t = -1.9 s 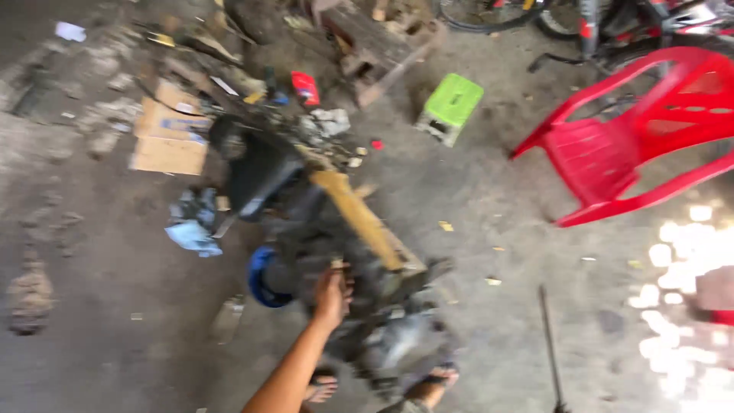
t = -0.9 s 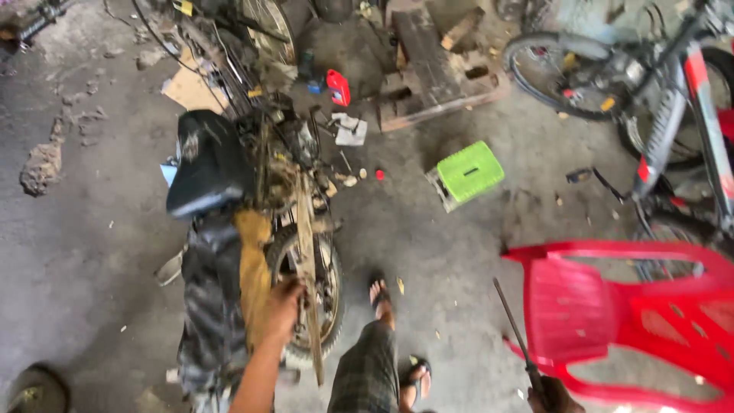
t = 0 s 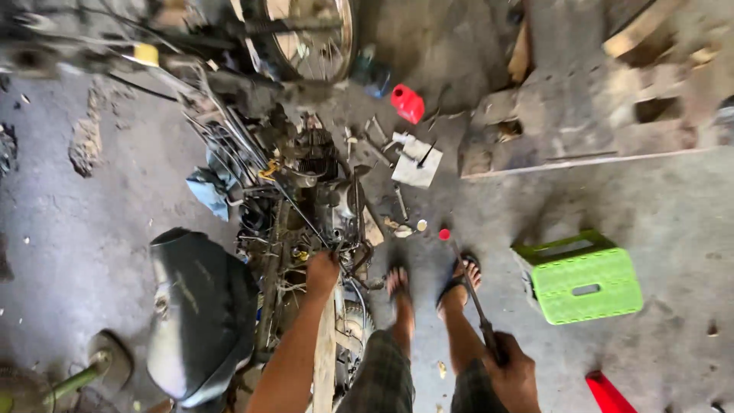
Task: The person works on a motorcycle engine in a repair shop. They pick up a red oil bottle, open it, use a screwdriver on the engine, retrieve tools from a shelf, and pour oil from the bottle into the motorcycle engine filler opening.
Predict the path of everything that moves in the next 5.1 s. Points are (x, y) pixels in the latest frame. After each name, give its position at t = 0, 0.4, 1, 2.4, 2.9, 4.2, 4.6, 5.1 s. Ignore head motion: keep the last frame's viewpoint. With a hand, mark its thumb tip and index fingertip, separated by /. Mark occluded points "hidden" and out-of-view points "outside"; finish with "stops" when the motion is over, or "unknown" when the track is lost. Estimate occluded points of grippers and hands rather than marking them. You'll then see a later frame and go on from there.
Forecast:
long screwdriver with dark handle: (479, 307) (429, 261) (349, 255) (398, 241) (398, 234) (396, 218) (399, 220) (401, 217)
small metal wrench: (334, 249) (336, 229) (337, 250) (332, 233) stops
left hand: (336, 253)/(334, 256) (338, 234)/(336, 235) (336, 229)/(330, 234) (350, 228)/(355, 232) (354, 233)/(356, 231) stops
right hand: (485, 353)/(492, 338) (432, 294)/(437, 286) (348, 251)/(355, 254) (412, 256)/(412, 244) (412, 249)/(410, 237) (414, 225)/(408, 214) (414, 226)/(418, 221) (422, 215)/(421, 210)

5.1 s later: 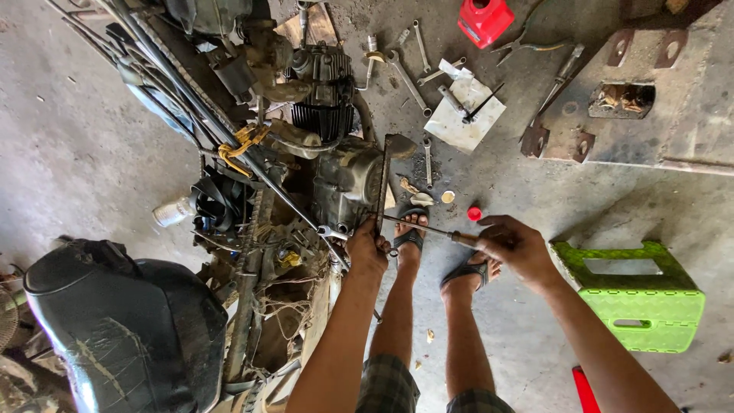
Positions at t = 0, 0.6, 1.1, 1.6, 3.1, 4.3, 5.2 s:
small metal wrench: (335, 233) (335, 233) (335, 233) (335, 233) (335, 233) (335, 233) (350, 238)
left hand: (372, 219)/(376, 218) (367, 213)/(374, 214) (366, 218)/(371, 218) (366, 216)/(371, 216) (375, 220)/(374, 223) (366, 215)/(372, 216) (365, 235)/(370, 248)
right hand: (481, 244)/(477, 230) (477, 247)/(472, 248) (474, 250)/(470, 246) (469, 254)/(468, 246) (466, 256)/(464, 242) (468, 248)/(468, 257) (469, 253)/(467, 260)

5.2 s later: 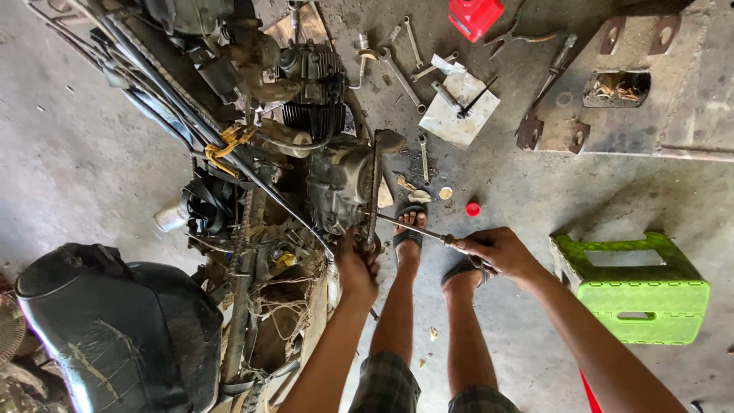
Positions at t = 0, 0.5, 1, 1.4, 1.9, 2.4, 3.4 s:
left hand: (356, 231)/(361, 245) (358, 253)/(360, 254) (351, 247)/(351, 251) (349, 241)/(349, 246) (341, 244)/(341, 246) (355, 241)/(351, 248) (347, 247)/(339, 253)

